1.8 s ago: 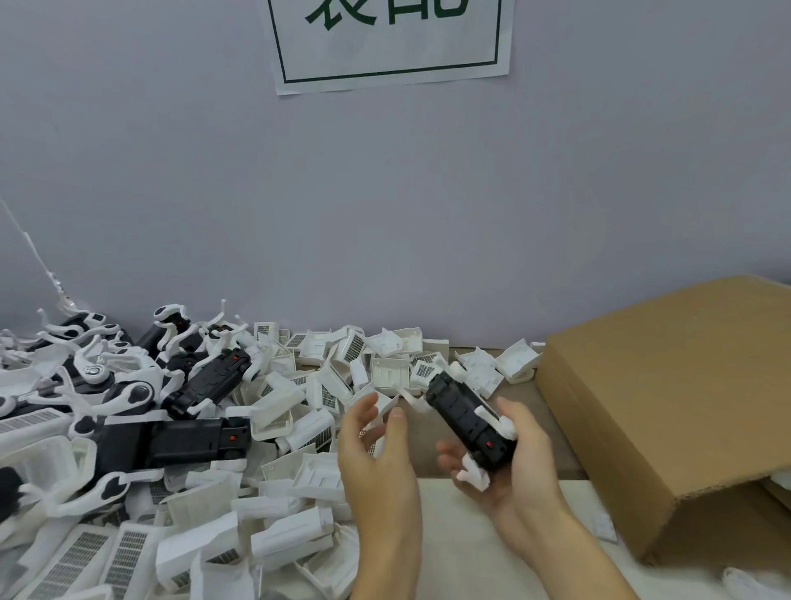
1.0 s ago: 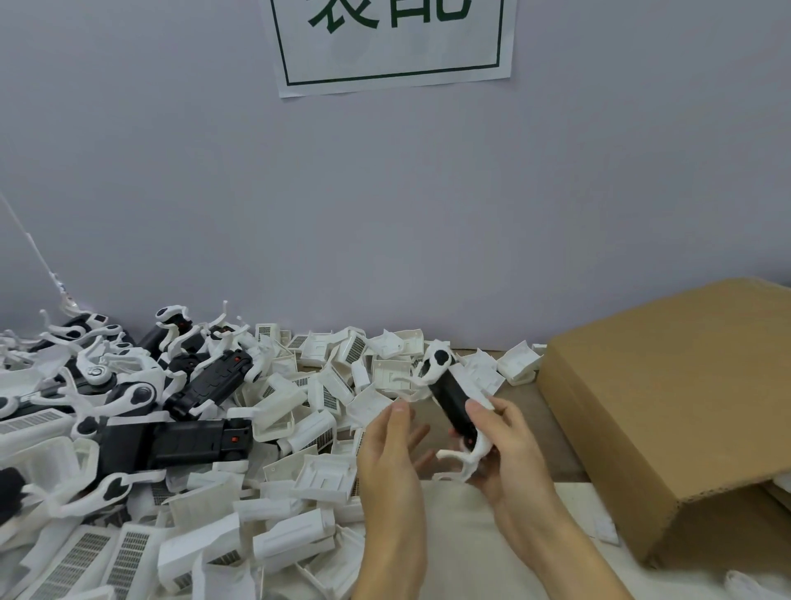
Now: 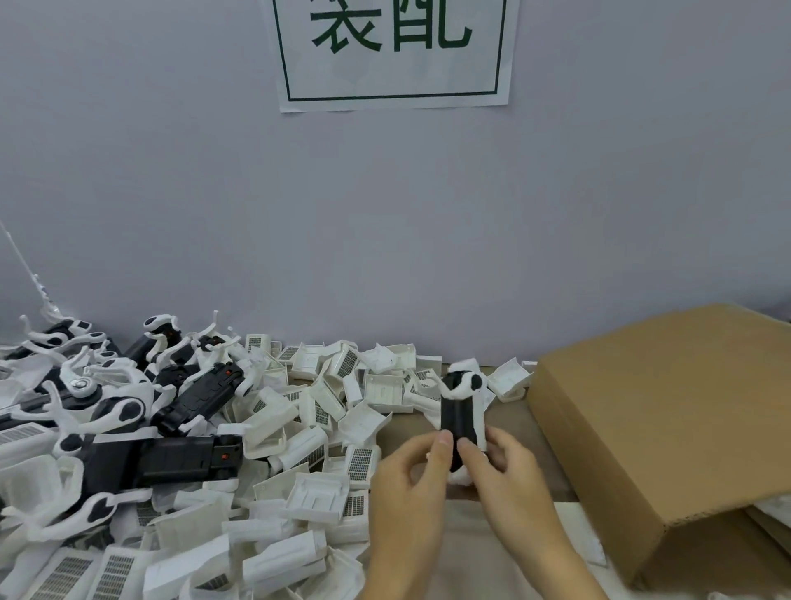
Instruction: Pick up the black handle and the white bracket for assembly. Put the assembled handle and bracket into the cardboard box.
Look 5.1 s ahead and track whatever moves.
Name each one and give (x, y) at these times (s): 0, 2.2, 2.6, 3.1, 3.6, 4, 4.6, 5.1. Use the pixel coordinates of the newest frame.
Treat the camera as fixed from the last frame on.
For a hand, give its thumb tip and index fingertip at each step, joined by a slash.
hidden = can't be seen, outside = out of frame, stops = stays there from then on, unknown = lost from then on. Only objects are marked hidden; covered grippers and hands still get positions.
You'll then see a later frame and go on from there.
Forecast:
black handle with white legs: (461, 421) (742, 287) stops
black handle with white legs: (203, 396) hidden (436, 411) (392, 430) (422, 435) (415, 434) (470, 446) (462, 438)

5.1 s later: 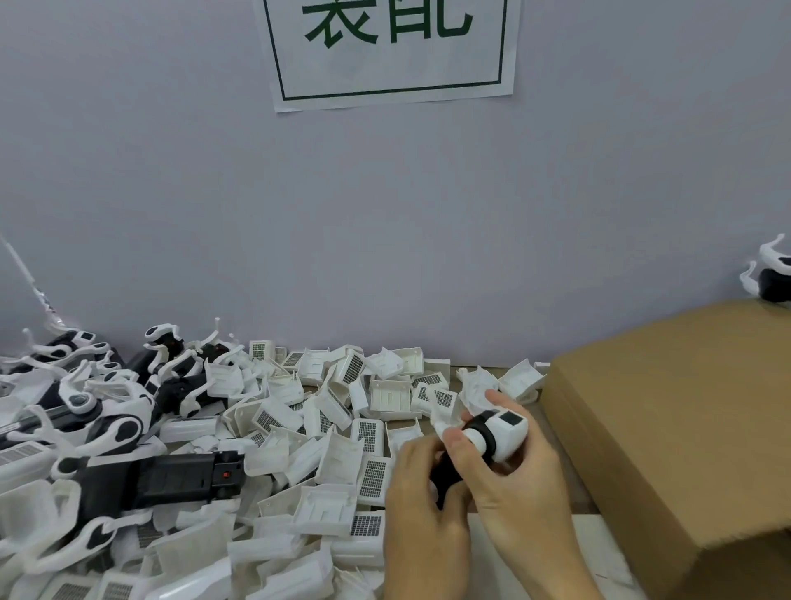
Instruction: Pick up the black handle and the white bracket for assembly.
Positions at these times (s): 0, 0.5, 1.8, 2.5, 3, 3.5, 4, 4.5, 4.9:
black handle with white legs: (473, 450) (379, 452) (407, 452) (410, 452) (412, 451) (412, 452) (401, 454) (439, 440) (405, 457)
left hand: (458, 478)/(472, 440) (390, 428)/(385, 434) (382, 444)/(431, 435) (382, 447)/(431, 442) (383, 447)/(420, 444) (380, 449)/(423, 442) (396, 442)/(408, 438) (416, 445)/(422, 434) (382, 437)/(415, 438)
right hand: (440, 442)/(473, 393) (471, 441)/(448, 457) (421, 515)/(394, 480) (422, 508)/(399, 477) (422, 503)/(399, 469) (430, 528)/(398, 481) (444, 486)/(420, 447) (424, 455)/(430, 434) (425, 467)/(414, 442)

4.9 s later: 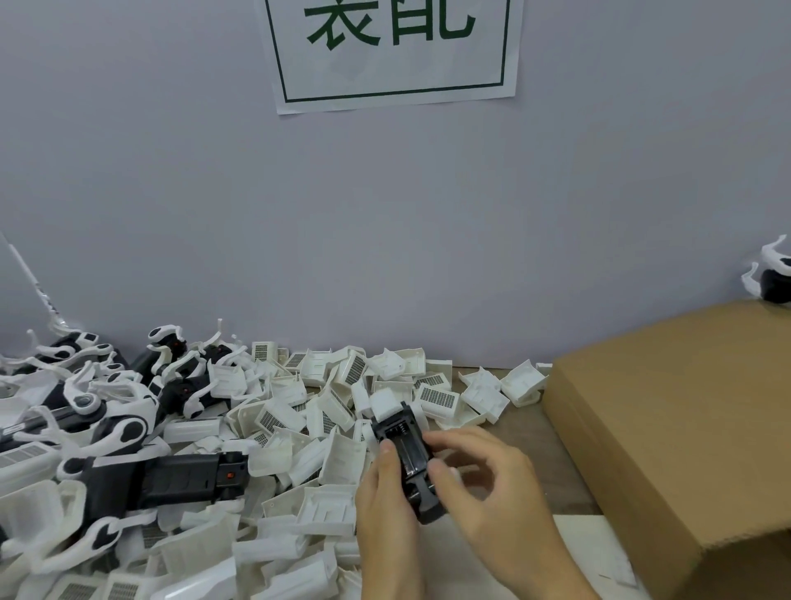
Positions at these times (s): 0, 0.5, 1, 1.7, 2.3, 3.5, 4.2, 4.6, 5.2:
black handle with white legs: (408, 458) (438, 460) (440, 461) (458, 467) (455, 457) (444, 460) (445, 451) (448, 442) (444, 435)
white bracket cover with grille: (484, 400) (484, 400) (487, 391) (509, 469) (461, 447) (446, 463) (445, 450) (448, 438) (445, 426)
left hand: (385, 437)/(418, 439) (416, 440)/(440, 437) (424, 437)/(453, 448) (438, 447)/(462, 438) (421, 437)/(447, 426) (431, 434)/(459, 434) (432, 444)/(443, 435) (444, 449)/(449, 430) (442, 438)/(445, 435)
right hand: (428, 467)/(418, 443) (501, 418)/(497, 385) (474, 401)/(488, 373) (489, 476)/(479, 387) (440, 433)/(455, 465) (445, 424)/(423, 432) (442, 440)/(429, 429) (452, 431)/(438, 419) (460, 424)/(458, 423)

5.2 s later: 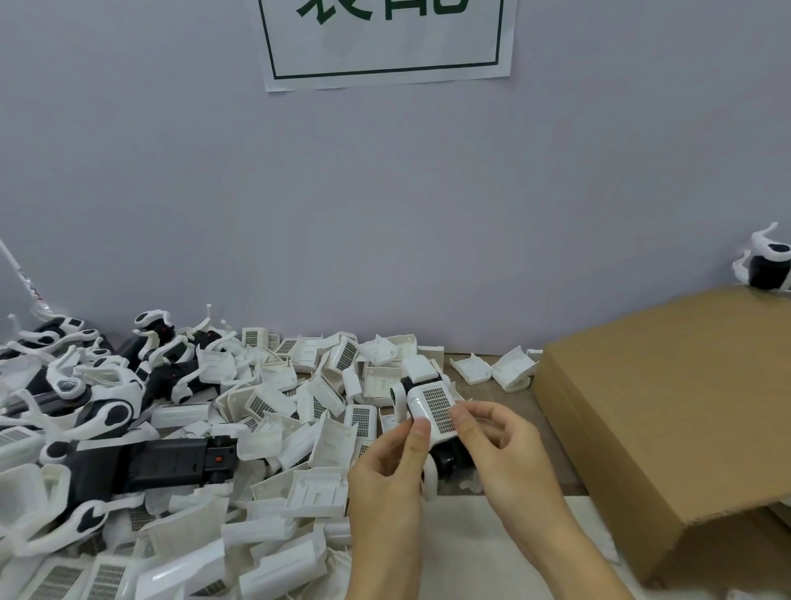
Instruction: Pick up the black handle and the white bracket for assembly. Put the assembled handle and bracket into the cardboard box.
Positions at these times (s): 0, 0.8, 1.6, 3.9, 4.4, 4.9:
black handle with white legs: (434, 418) (455, 428) (433, 430) hidden hidden hidden
black handle with white legs: (179, 461) (179, 461) (179, 461) hidden (480, 406) (440, 459)
white bracket cover with grille: (435, 409) (460, 406) (439, 429) hidden hidden hidden
left hand: (431, 421)/(434, 419) (414, 405)/(403, 384) (406, 416)/(399, 407) unknown
right hand: (450, 408)/(448, 407) (472, 415)/(459, 439) (439, 461)/(432, 406) unknown

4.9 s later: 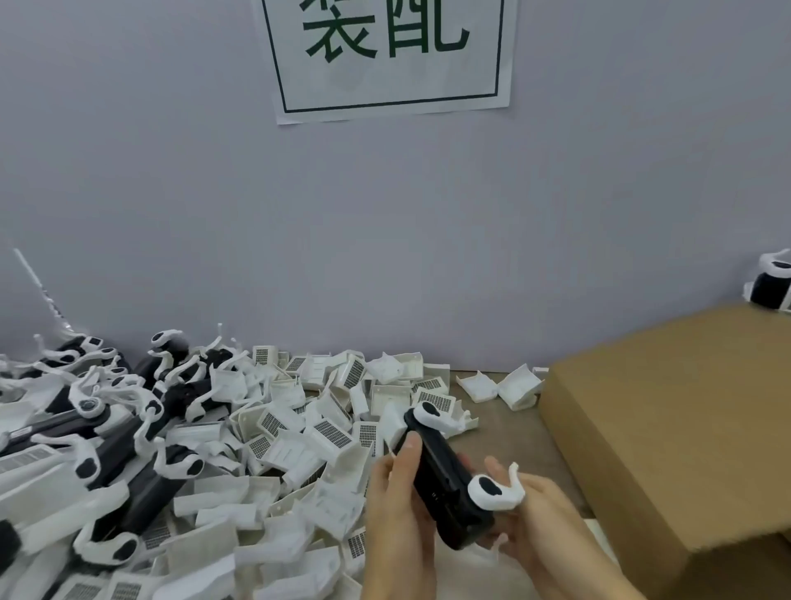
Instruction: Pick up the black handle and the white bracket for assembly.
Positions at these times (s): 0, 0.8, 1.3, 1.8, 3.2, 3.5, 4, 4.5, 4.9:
black handle with white legs: (445, 480) (465, 443) (446, 437) (474, 452) (515, 460) (431, 431) (415, 433) (437, 445) (439, 447)
left hand: (429, 439)/(433, 443) (454, 445)/(425, 403) (442, 427)/(458, 433) (477, 437)/(489, 444) (493, 487)/(521, 451) (414, 420)/(434, 418) (401, 416)/(442, 418) (424, 422)/(462, 434) (427, 426)/(450, 433)
right hand: (478, 473)/(465, 500) (446, 497)/(445, 464) (433, 493)/(449, 447) (459, 518)/(456, 496) (505, 432)/(530, 404) (522, 436)/(526, 415) (483, 458)/(459, 475) (456, 460)/(432, 459) (455, 479)/(433, 462)

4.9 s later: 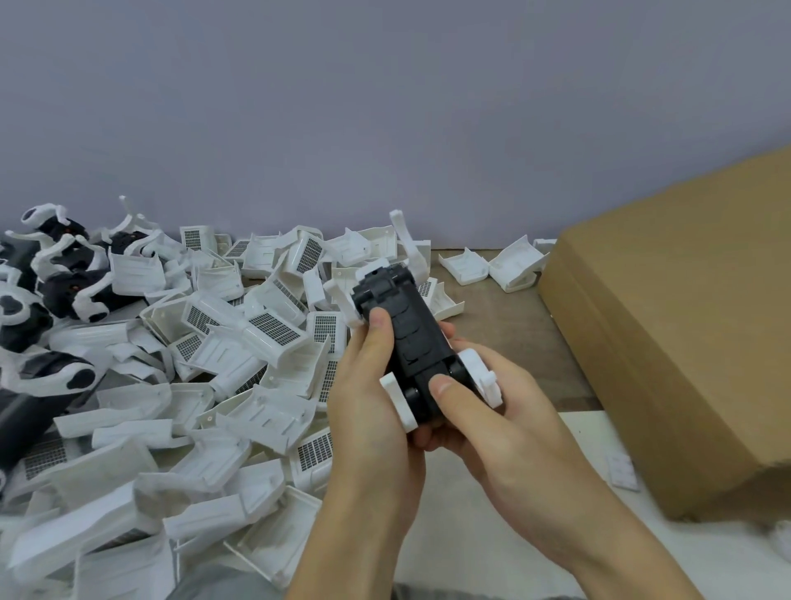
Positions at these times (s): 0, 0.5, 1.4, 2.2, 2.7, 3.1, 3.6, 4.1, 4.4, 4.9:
black handle with white legs: (410, 340) (419, 335) (418, 337) (416, 336) (381, 336) (444, 317) (390, 331) (391, 336) (392, 335) (409, 329)
white bracket cover with grille: (415, 284) (415, 284) (415, 284) (415, 284) (415, 284) (415, 284) (415, 284) (415, 284) (440, 287) (526, 364)
left hand: (390, 312)/(427, 320) (404, 306)/(434, 309) (402, 305)/(422, 301) (399, 308)/(420, 300) (409, 309)/(410, 317) (426, 321)/(437, 307) (376, 308)/(411, 317) (376, 323)/(415, 334) (374, 318)/(409, 330) (396, 314)/(432, 328)
right hand: (430, 381)/(401, 360) (444, 398)/(407, 389) (437, 391)/(414, 395) (439, 396)/(405, 385) (517, 338)/(501, 307) (431, 355)/(432, 328) (466, 343)/(450, 325) (454, 317)/(453, 278) (430, 294)/(436, 291) (503, 379)/(531, 285)

